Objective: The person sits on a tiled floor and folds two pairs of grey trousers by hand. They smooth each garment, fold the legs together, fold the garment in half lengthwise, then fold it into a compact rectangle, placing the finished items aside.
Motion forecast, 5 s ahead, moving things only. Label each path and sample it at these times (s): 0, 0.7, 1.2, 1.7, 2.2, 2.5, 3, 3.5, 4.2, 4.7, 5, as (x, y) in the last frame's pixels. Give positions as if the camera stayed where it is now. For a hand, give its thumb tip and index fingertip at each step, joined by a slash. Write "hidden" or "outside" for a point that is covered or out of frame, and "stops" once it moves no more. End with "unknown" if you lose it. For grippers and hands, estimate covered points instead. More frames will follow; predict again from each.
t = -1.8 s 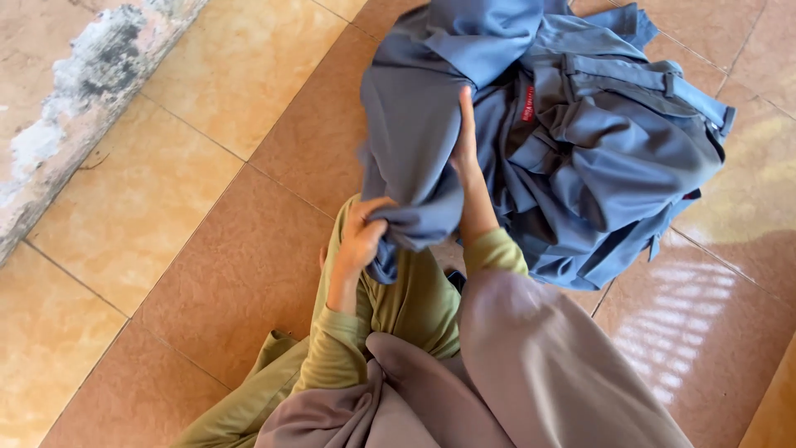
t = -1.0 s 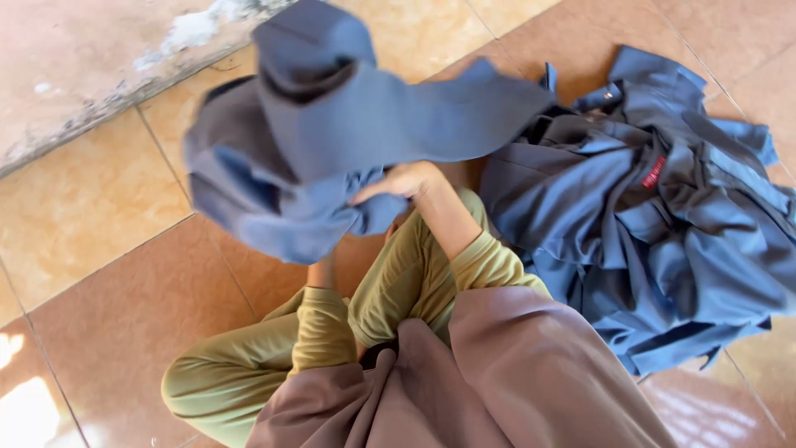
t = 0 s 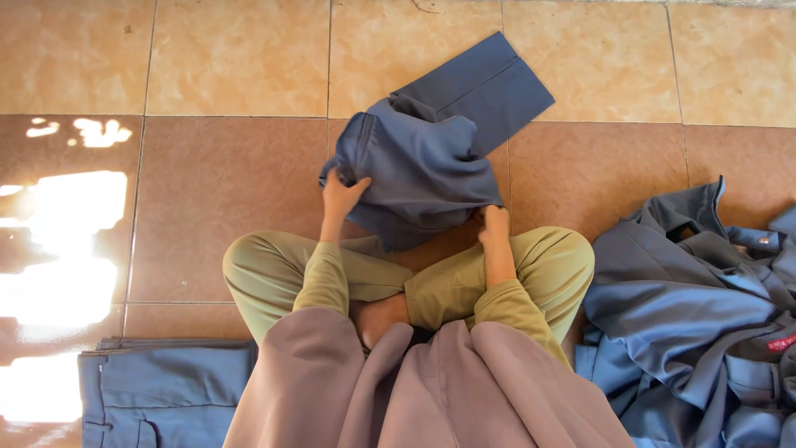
blue-grey trousers: (423, 156) (425, 171) (424, 174) (418, 179) (427, 192) (432, 209) (393, 225) (389, 214) (334, 213) (324, 218) (335, 217)
left hand: (367, 175)/(333, 168) (432, 247)/(436, 234) (436, 281)/(434, 268) (430, 265)/(424, 242) (368, 196)/(371, 176) (358, 199)/(365, 163) (374, 201)/(398, 171) (369, 212)/(376, 182) (227, 229)/(233, 235) (161, 221)/(158, 231) (156, 229)/(162, 235)
right hand: (479, 198)/(487, 195) (439, 205)/(467, 172) (508, 193)/(519, 181) (454, 174)/(452, 139) (480, 203)/(476, 175) (523, 194)/(521, 156) (424, 212)/(419, 198) (397, 216)/(390, 186) (450, 217)/(421, 200) (412, 257)/(404, 259) (397, 241)/(388, 224)

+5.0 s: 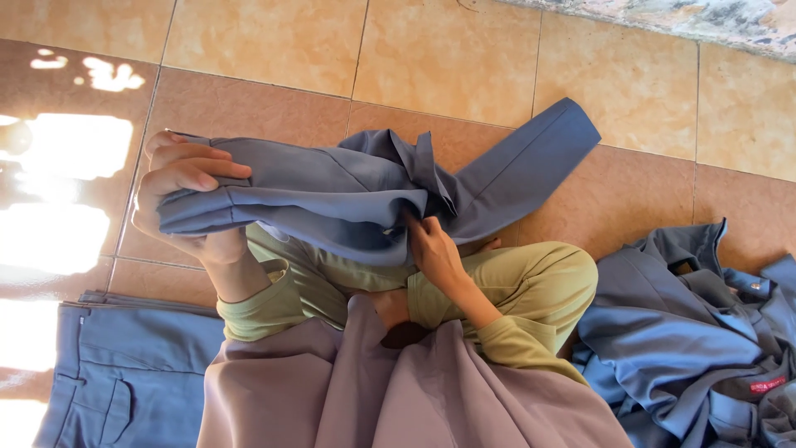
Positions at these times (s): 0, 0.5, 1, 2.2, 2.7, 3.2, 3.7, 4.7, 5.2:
blue-grey trousers: (367, 199) (371, 195) (521, 14) (377, 115) (350, 125) (353, 121) (347, 139) (352, 129) (353, 130)
left hand: (208, 182)/(209, 190) (226, 170)/(210, 178) outside (290, 153)/(283, 139) (389, 167)/(384, 144) (375, 143)/(373, 148) (364, 227)/(360, 212) (402, 192)/(408, 167) (386, 177)/(363, 154)
right hand: (413, 234)/(407, 215) (444, 209)/(442, 193) (721, 33)/(745, 9) (469, 184)/(484, 166) (466, 211)/(477, 180) (475, 181)/(487, 181) (433, 157)/(436, 167) (544, 202)/(540, 205) (555, 189)/(577, 194)

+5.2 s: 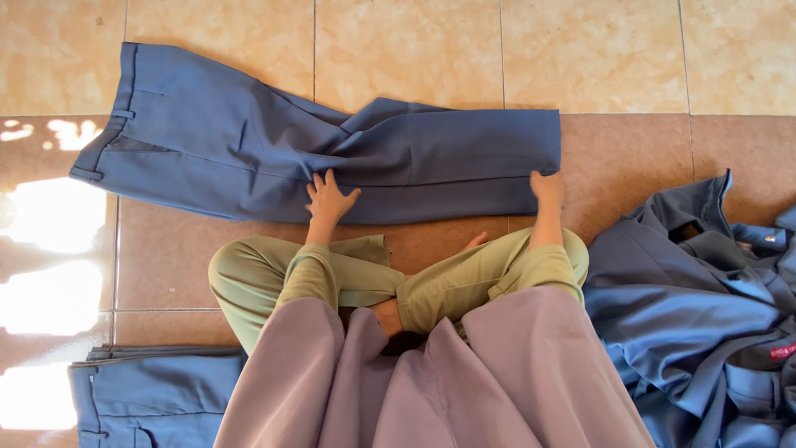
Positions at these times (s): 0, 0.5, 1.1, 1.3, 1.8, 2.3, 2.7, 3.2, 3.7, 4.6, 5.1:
blue-grey trousers: (317, 149) (313, 147) (324, 149) (332, 150) (379, 140) (380, 141) (378, 132) (372, 138) (333, 136) (305, 140) (302, 140)
left hand: (358, 192)/(332, 172) (337, 199)/(301, 169) (356, 194)/(334, 169) (354, 184)/(342, 173) (364, 136)/(356, 116) (394, 102)/(393, 94) (386, 91)/(384, 87) (410, 122)/(404, 103) (444, 198)/(444, 185) (379, 168)/(368, 155) (365, 178)/(352, 169)
right hand: (537, 173)/(562, 173) (533, 180)/(550, 179) (556, 156)/(557, 157) (569, 145)/(571, 151) (628, 129)/(608, 128) (611, 131)/(602, 150) (605, 110)/(596, 121) (581, 120)/(580, 118) (493, 124)/(497, 109) (474, 156)/(487, 155) (460, 158)/(472, 154)

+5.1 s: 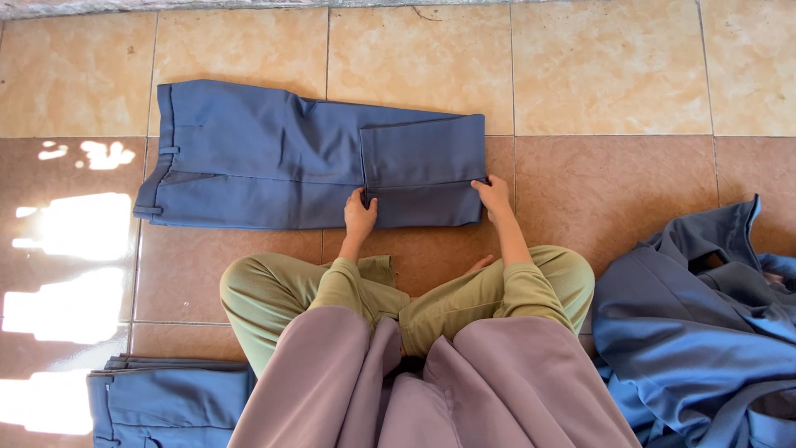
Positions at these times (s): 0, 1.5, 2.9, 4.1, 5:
blue-grey trousers: (313, 162) (353, 167) (391, 185) (371, 179) (375, 184)
left hand: (374, 198)/(363, 189) (371, 203)/(362, 180) (478, 201)/(465, 177) (325, 190)/(317, 187) (310, 200)/(304, 196)
right hand: (469, 181)/(482, 176) (506, 167)/(511, 160) (469, 179)/(478, 155) (445, 199)/(459, 195) (421, 190)/(433, 187)

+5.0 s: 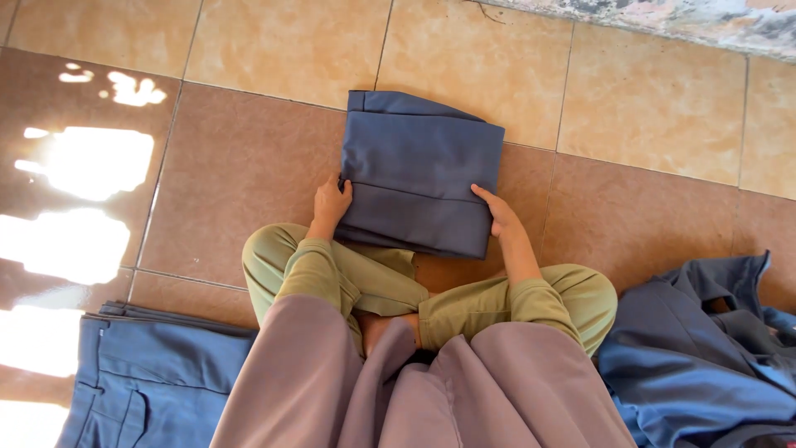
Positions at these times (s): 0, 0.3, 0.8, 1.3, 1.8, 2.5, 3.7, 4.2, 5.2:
blue-grey trousers: (418, 177) (456, 154) (488, 93) (460, 172) (458, 178) (460, 180) (289, 190) (87, 378) (161, 406)
left hand: (349, 180)/(341, 175) (364, 181)/(350, 171) (368, 181)/(360, 180) (398, 195)/(387, 172) (449, 220)/(431, 180) (414, 183)/(384, 169) (198, 226)/(209, 216) outside outside
right hand: (466, 191)/(473, 190) (496, 137)/(512, 133) (480, 165)/(454, 151) (455, 250)/(436, 232) (470, 205)/(490, 182) (511, 191)/(532, 198) (336, 155)/(353, 141) (76, 328)/(99, 308) (189, 353)/(171, 330)

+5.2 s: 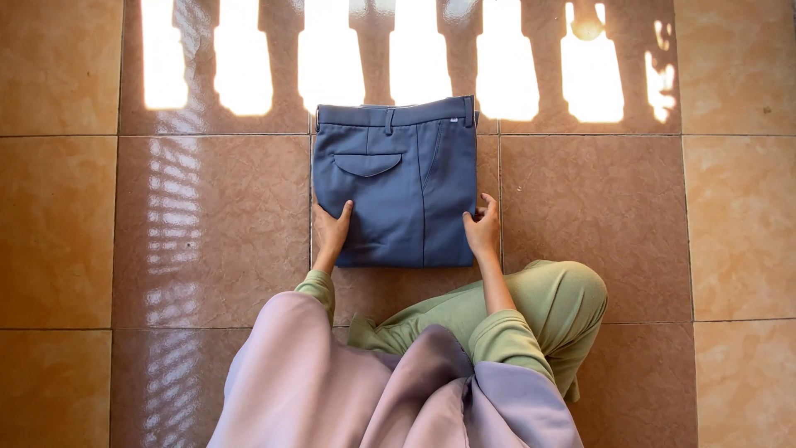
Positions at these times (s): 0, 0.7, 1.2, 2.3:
left hand: (349, 202)/(322, 200) (403, 217)/(385, 187) (405, 212)/(386, 185) (736, 355)/(735, 313)
right hand: (466, 214)/(484, 193) (405, 227)/(412, 200) (411, 227)/(421, 196) (743, 388)/(777, 387)

